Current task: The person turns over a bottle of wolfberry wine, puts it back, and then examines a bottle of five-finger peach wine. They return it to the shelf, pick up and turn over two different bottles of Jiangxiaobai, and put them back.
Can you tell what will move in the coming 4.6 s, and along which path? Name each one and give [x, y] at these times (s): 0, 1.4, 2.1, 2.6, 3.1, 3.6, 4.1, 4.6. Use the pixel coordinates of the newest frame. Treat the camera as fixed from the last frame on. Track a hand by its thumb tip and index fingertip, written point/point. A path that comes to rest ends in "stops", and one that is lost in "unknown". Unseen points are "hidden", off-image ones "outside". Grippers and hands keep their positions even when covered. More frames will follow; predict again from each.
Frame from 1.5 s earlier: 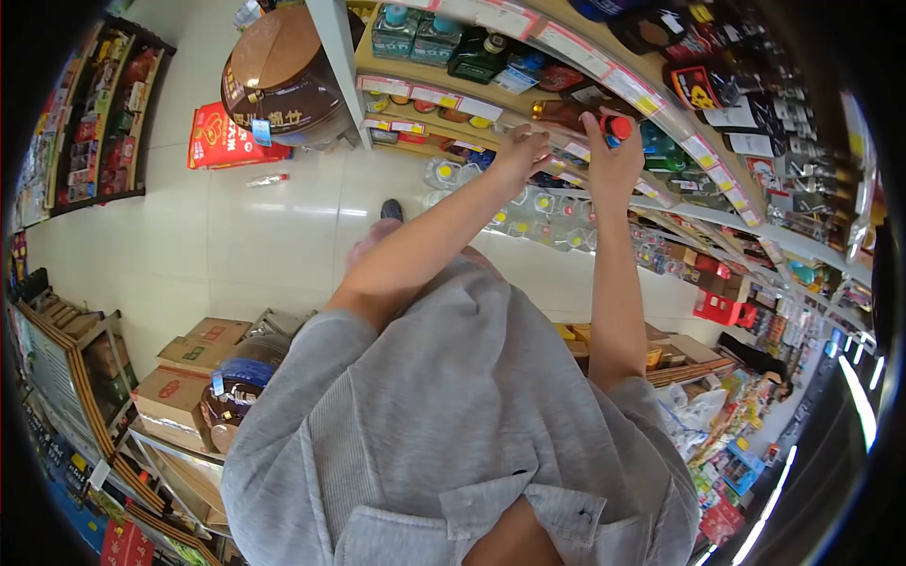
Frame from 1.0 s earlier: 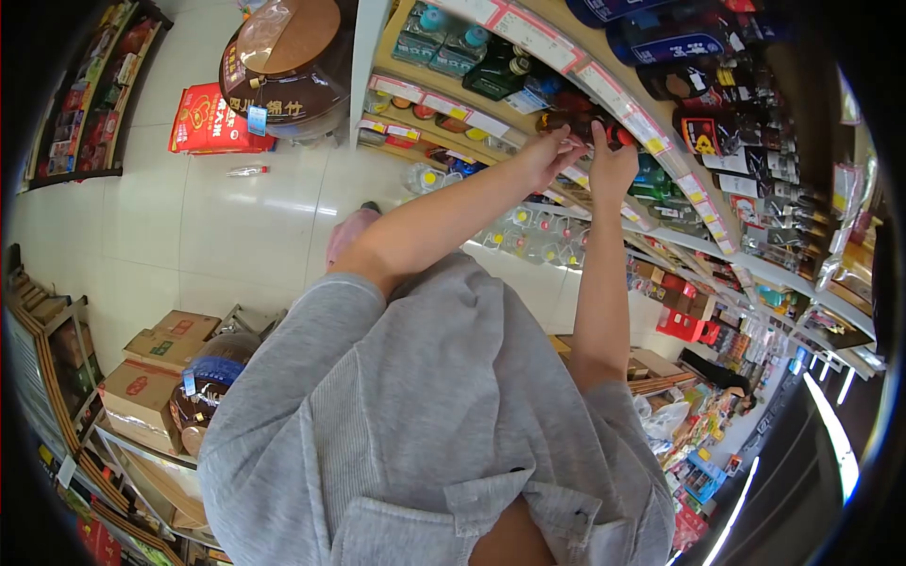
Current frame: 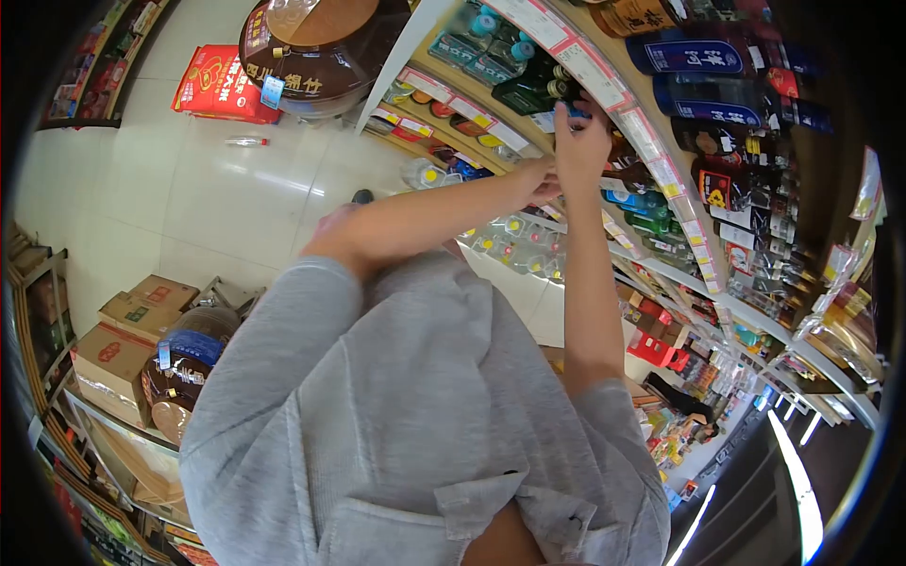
green glass bottle with gold cap: [531, 89] [503, 205] [453, 198] [452, 175] [478, 133] [510, 217] [416, 185] [448, 202]
small Jiangxiaobai bottle with blue cap and blue-white sleeve: [556, 117] [556, 117] [554, 115] [520, 129] [526, 123] [514, 166] [495, 278] [509, 257]
left hand: [559, 159]/[563, 167] [508, 227]/[502, 180] [463, 213]/[456, 175] [463, 187]/[452, 157] [490, 147]/[479, 112] [508, 244]/[521, 194] [419, 167]/[444, 172] [439, 155]/[488, 188]
right hand: [558, 108]/[580, 102] [549, 170]/[549, 149] [567, 108]/[576, 121] [568, 137]/[558, 133] [569, 138]/[561, 137] [562, 169]/[537, 144] [551, 240]/[508, 229] [560, 227]/[512, 214]

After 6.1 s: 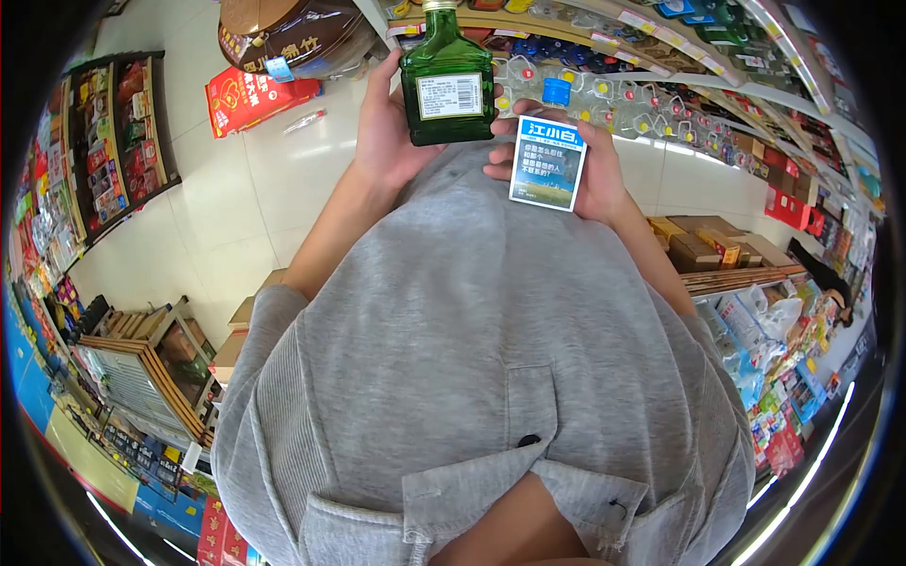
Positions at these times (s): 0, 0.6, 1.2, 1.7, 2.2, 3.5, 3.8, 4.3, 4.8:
green glass bottle with gold cap: [447, 85] [446, 190] [431, 232] [427, 165] [392, 113] [521, 68] [538, 73] [526, 67] [532, 64]
small Jiangxiaobai bottle with blue cap and blue-white sleeve: [548, 153] [536, 239] [532, 264] [532, 206] [496, 142] [623, 94] [630, 99] [633, 87] [637, 87]
left hand: [393, 51]/[467, 49] [400, 165]/[466, 158] [389, 209]/[452, 198] [380, 130]/[450, 136] [347, 82]/[418, 90] [477, 30]/[534, 44] [490, 37]/[558, 46] [480, 31]/[540, 41] [489, 25]/[550, 39]
right hand: [577, 112]/[511, 107] [561, 218]/[517, 196] [565, 245]/[522, 222] [568, 182]/[526, 158] [533, 104]/[481, 91] [652, 52]/[599, 47] [656, 55]/[605, 55] [663, 47]/[612, 39] [667, 47]/[613, 40]

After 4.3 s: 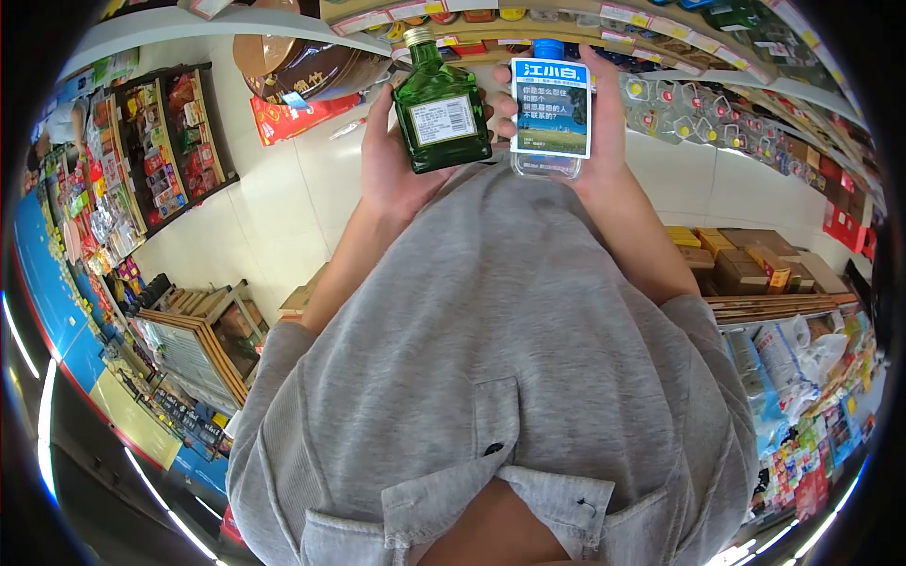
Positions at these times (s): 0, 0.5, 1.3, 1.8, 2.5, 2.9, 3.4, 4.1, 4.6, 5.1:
green glass bottle with gold cap: [440, 110] [442, 108] [455, 108] [460, 101] [441, 126] [425, 122] [447, 29] outside outside outside
small Jiangxiaobai bottle with blue cap and blue-white sleeve: [549, 112] [557, 110] [564, 179] [569, 179] [570, 158] [569, 180] [577, 206] [589, 217] [572, 130] outside
left hand: [385, 88]/[456, 77] [387, 83]/[462, 73] [397, 85]/[472, 77] [383, 70]/[476, 61] [376, 82]/[477, 84] [389, 77]/[444, 77] [444, 6]/outside outside outside [510, 18]/outside
right hand: [592, 48]/[510, 61] [600, 47]/[513, 62] [600, 134]/[526, 121] [605, 139]/[525, 129] [601, 111]/[546, 106] [592, 137]/[553, 140] [589, 181]/[565, 174] [622, 193]/[595, 188] [605, 115]/[582, 104] outside

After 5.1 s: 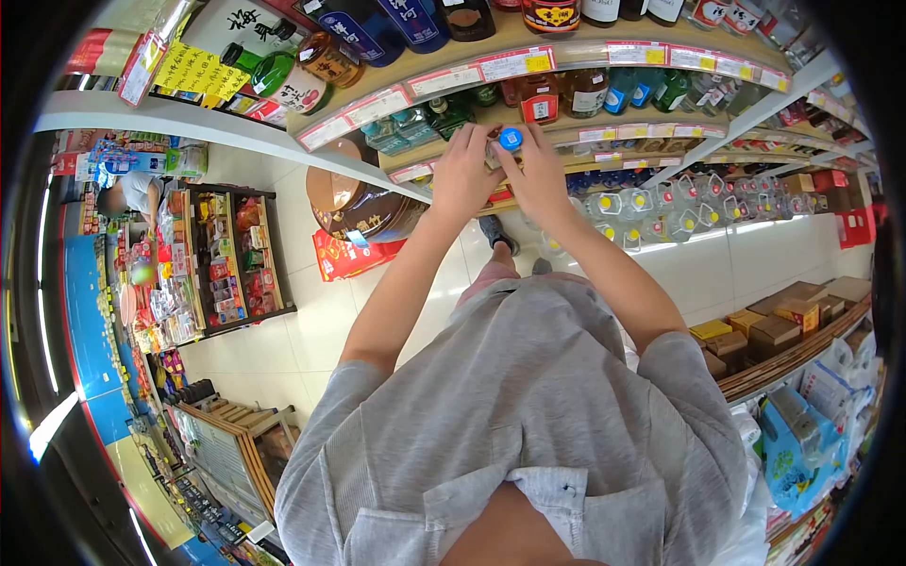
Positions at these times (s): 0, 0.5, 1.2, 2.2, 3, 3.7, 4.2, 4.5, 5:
small Jiangxiaobai bottle with blue cap and blue-white sleeve: [501, 147] [499, 110] [493, 103] [491, 111] stops
clear Jiangxiaobai fruit liquor bottle with teal label and cap: [382, 134] [382, 134] [382, 134] [382, 134] [381, 139] [451, 211] [496, 235] [496, 242] [486, 244]
left hand: [501, 164]/[496, 127] [506, 122]/[481, 105] [495, 108]/[484, 83] [465, 132]/[449, 106] [388, 139]/[378, 130] [422, 183]/[417, 177] [465, 165]/[480, 169] [464, 169]/[488, 164] [443, 159]/[474, 168]
right hand: [498, 147]/[509, 133] [533, 169]/[550, 144] [558, 250]/[559, 242] [556, 253]/[558, 249] [553, 243]/[551, 243] [520, 224]/[503, 216] [515, 271]/[492, 255] [516, 274]/[497, 256] [510, 281]/[484, 255]

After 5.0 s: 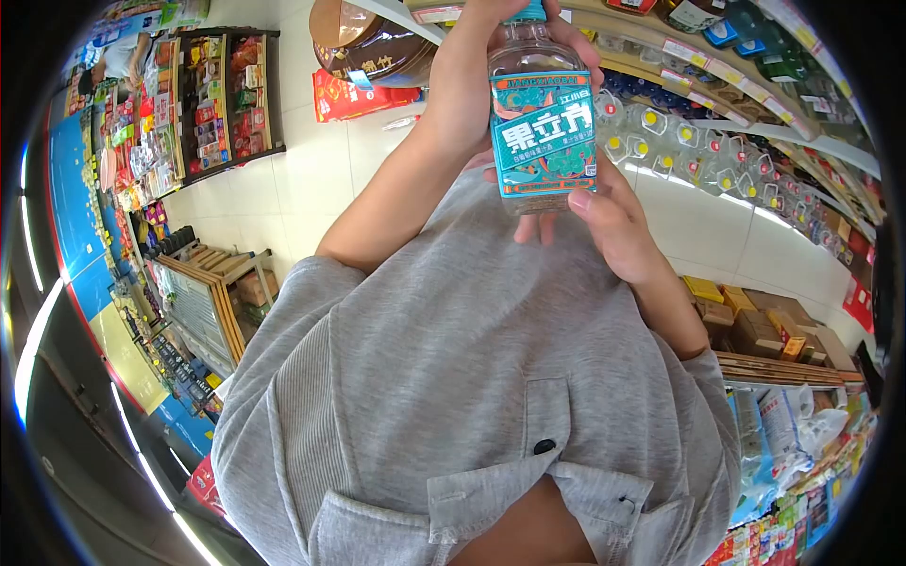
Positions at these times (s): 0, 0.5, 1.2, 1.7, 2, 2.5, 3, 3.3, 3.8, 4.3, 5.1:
clear Jiangxiaobai fruit liquor bottle with teal label and cap: [542, 120] [581, 169] [572, 162] [583, 167] [594, 164] [593, 168] [601, 169] [601, 174] [599, 169] [596, 165] [557, 174]
left hand: outside/[561, 12] [598, 38]/[619, 76] outside/[612, 41] [581, 10]/[629, 57] [590, 16]/[629, 60] [592, 20]/[631, 66] [575, 9]/[640, 73] [586, 1]/[663, 69] [580, 7]/[658, 63] [598, 27]/[646, 60] [572, 38]/[541, 74]
right hand: [565, 186]/[531, 134] [686, 125]/[525, 120] [659, 148]/[507, 148] [665, 155]/[530, 152] [664, 151]/[545, 143] [662, 156]/[547, 148] [679, 169]/[539, 158] [679, 170]/[537, 153] [667, 162]/[538, 147] [672, 152]/[539, 153] [572, 250]/[505, 206]

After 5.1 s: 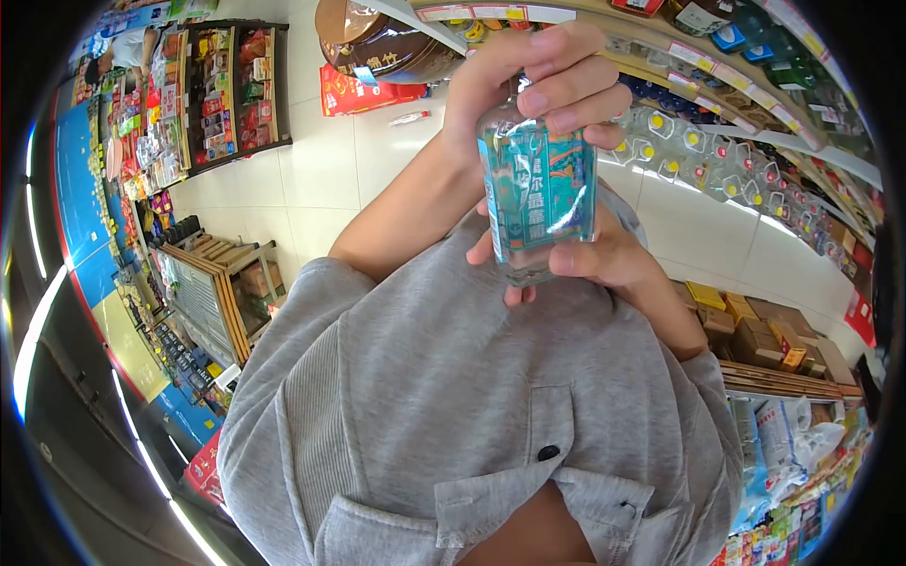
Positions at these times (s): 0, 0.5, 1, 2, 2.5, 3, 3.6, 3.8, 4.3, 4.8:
clear Jiangxiaobai fruit liquor bottle with teal label and cap: [538, 181] [529, 195] [518, 201] [466, 176] [356, 166] [352, 155] [343, 121] [364, 112] [372, 75] outside
left hand: [556, 39]/[525, 77] [523, 39]/[504, 79] [529, 50]/[508, 90] [402, 36]/[466, 59] [262, 80]/[389, 69] [311, 123]/[350, 100] [307, 152]/[340, 88] [346, 136]/[370, 96] [385, 92]/[365, 58] [398, 14]/[412, 3]
right hand: [554, 258]/[490, 211] [587, 259]/[465, 207] [575, 239]/[458, 205] [566, 187]/[444, 195] [400, 150]/[388, 151] [353, 200]/[386, 130] [367, 153]/[360, 88] [377, 156]/[372, 89] [372, 77]/[373, 49] outside

